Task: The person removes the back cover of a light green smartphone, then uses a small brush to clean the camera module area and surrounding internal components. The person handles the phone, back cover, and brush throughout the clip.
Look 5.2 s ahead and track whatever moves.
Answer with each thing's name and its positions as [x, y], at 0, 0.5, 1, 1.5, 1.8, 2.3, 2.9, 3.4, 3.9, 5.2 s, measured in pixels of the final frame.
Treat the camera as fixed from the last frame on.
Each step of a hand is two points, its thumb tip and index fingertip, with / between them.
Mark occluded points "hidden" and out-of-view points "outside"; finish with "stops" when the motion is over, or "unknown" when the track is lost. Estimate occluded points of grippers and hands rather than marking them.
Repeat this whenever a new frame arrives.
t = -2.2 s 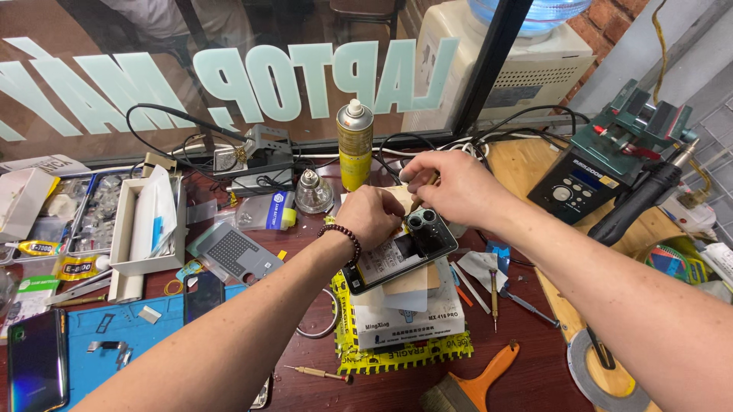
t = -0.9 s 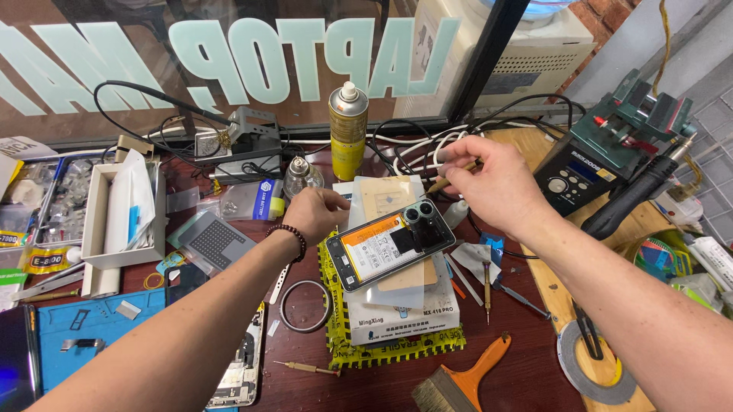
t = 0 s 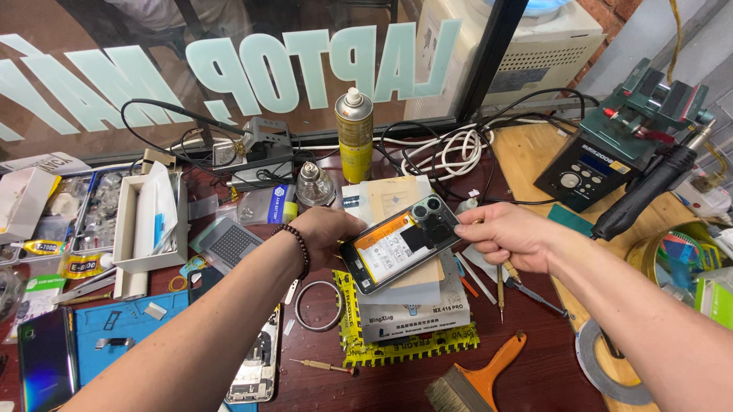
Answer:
smartphone with exposed battery: [401, 244] [434, 236] [402, 231] stops
brass precision screwdriver: [507, 265] [487, 232] [466, 198] [445, 164] [406, 165] [399, 168] [384, 169] [381, 173] [378, 176] [379, 179]
left hand: [365, 227]/[368, 229] [375, 224]/[365, 224] [377, 236]/[370, 236] [364, 215]/[362, 225] [360, 227]/[364, 218] [364, 208]/[363, 198] [375, 200]/[371, 194] stops
right hand: [458, 231]/[456, 229] [475, 188]/[455, 190] [414, 179]/[416, 181] [445, 116]/[437, 130] [399, 161]/[396, 147] [394, 160]/[392, 151] [374, 166]/[364, 158] [371, 164]/[351, 158] [371, 159]/[356, 154] [376, 164]/[366, 152]

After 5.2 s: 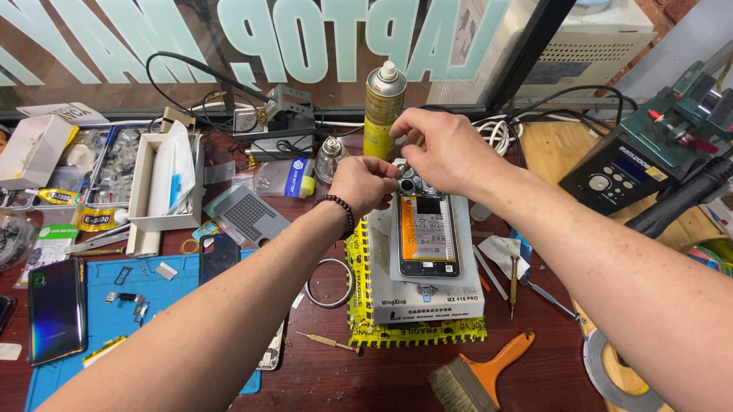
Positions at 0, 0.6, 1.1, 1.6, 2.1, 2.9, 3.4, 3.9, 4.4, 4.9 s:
brass precision screwdriver: [408, 162] [409, 162] [417, 155] [427, 148] [441, 152] [455, 155] [454, 156] [456, 157] [456, 158] [457, 151]
left hand: [398, 183]/[397, 179] [397, 183]/[398, 179] [394, 181]/[395, 176] [397, 177]/[393, 175] [346, 188]/[345, 190] [377, 207]/[374, 205] [378, 166]/[377, 166] [405, 169]/[404, 167] [405, 170]/[403, 169] [395, 172]/[397, 169]
right hand: [407, 147]/[397, 134] [408, 145]/[401, 131] [417, 148]/[405, 133] [421, 141]/[415, 125] [434, 147]/[428, 131] [444, 150]/[440, 135] [445, 151]/[440, 137] [445, 154]/[440, 140] [449, 150]/[443, 132] [450, 148]/[444, 126]

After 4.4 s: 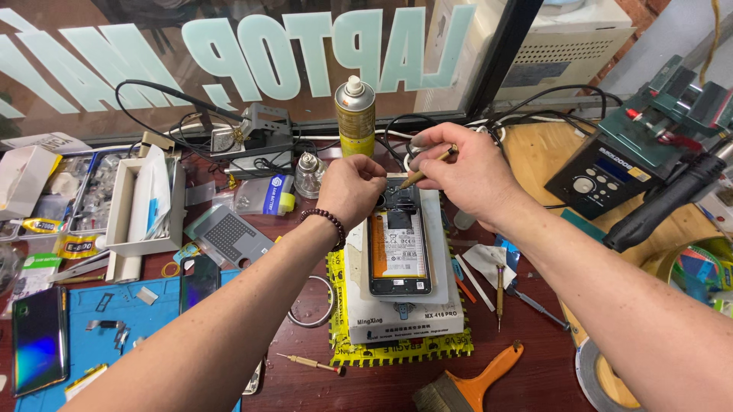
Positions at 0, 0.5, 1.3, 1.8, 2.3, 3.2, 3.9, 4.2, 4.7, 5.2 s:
brass precision screwdriver: [427, 167] [428, 160] [438, 163] [435, 168] [436, 165] [410, 158] hidden hidden hidden hidden
right hand: [419, 159]/[413, 142] [419, 158]/[414, 135] [429, 161]/[422, 139] [425, 164]/[419, 143] [426, 159]/[419, 138] [409, 150]/[400, 130] [377, 153]/[387, 140] [380, 153]/[373, 147] [384, 147]/[363, 141] [380, 143]/[366, 137]

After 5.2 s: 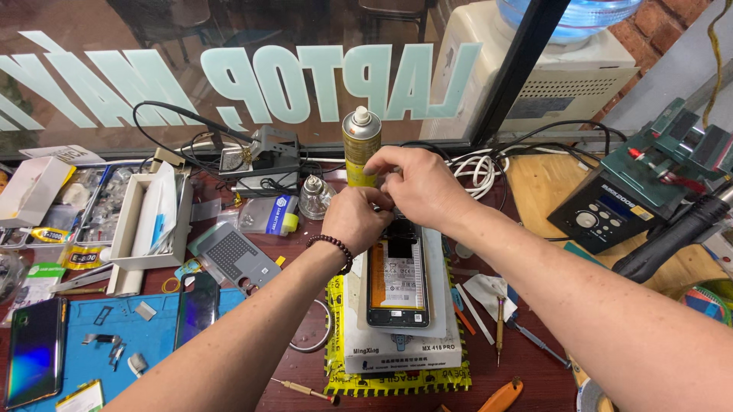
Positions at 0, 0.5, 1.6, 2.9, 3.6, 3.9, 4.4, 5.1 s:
brass precision screwdriver: hidden hidden [440, 180] [426, 190] [418, 189] [401, 196] [396, 196] hidden
left hand: [388, 216]/[388, 208] [389, 216]/[389, 209] [384, 219]/[385, 206] [383, 215]/[388, 207] [350, 234]/[349, 232] [356, 237]/[356, 235] [363, 238]/[359, 236] [394, 213]/[392, 200]
right hand: [384, 174]/[371, 168] [387, 178]/[371, 165] [436, 168]/[425, 154] [418, 184]/[411, 168] [415, 180]/[406, 163] [399, 178]/[395, 165] [384, 180]/[381, 171] [399, 172]/[379, 165]

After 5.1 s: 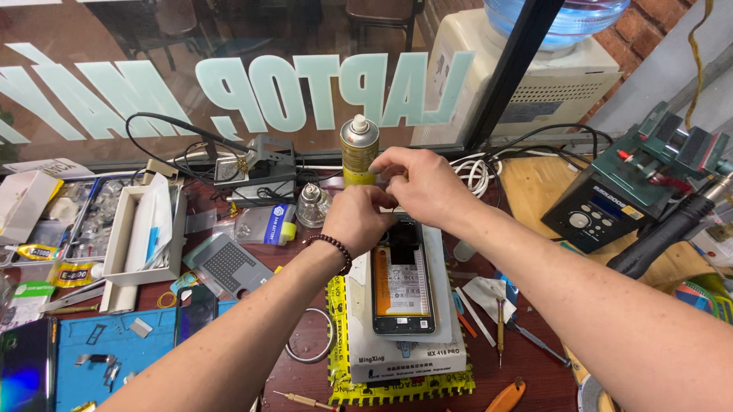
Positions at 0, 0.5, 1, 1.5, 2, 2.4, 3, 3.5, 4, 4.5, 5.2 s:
brass precision screwdriver: hidden hidden hidden [420, 184] [438, 190] [440, 190] [446, 190] [450, 193] [447, 195] [444, 197] hidden
left hand: [392, 218]/[389, 205] [385, 217]/[385, 215] [385, 214]/[388, 213] [385, 211]/[390, 207] [393, 214]/[399, 206] [400, 215]/[399, 215] [396, 214]/[404, 198] [378, 199]/[383, 179] [351, 233]/[353, 219] [352, 221]/[349, 217] [399, 217]/[405, 212]
right hand: [397, 178]/[377, 172] [395, 180]/[375, 171] [395, 185]/[381, 171] [417, 176]/[402, 163] [434, 183]/[424, 171] [435, 181]/[424, 169] [441, 181]/[431, 170] [445, 183]/[436, 171] [443, 185]/[433, 174] [439, 185]/[430, 177] [411, 191]/[416, 182]

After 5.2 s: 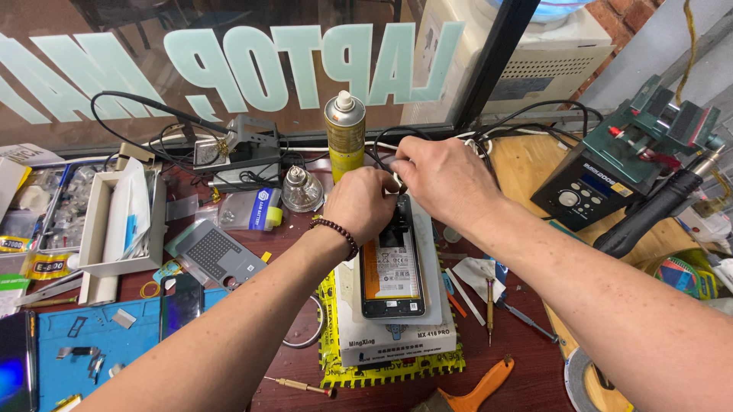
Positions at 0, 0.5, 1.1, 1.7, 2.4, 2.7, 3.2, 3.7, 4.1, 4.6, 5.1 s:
brass precision screwdriver: hidden hidden hidden [403, 174] [431, 168] [432, 174] [415, 184] [411, 183] [412, 179] [412, 170] [416, 169]
left hand: [387, 198]/[393, 192] [390, 199]/[396, 191] [391, 197]/[389, 193] [386, 199]/[395, 188] [362, 189]/[359, 187] [336, 224]/[334, 220] [347, 230]/[346, 228] [348, 229]/[349, 228] [347, 231]/[346, 229] [324, 205]/[323, 206] [376, 185]/[382, 184]
right hand: [399, 169]/[404, 160] [396, 163]/[382, 155] [393, 166]/[375, 155] [404, 162]/[389, 150] [427, 158]/[415, 146] [429, 164]/[416, 151] [411, 167]/[418, 163] [401, 169]/[393, 158] [405, 158]/[397, 150] [400, 165]/[386, 153] [412, 166]/[391, 156]

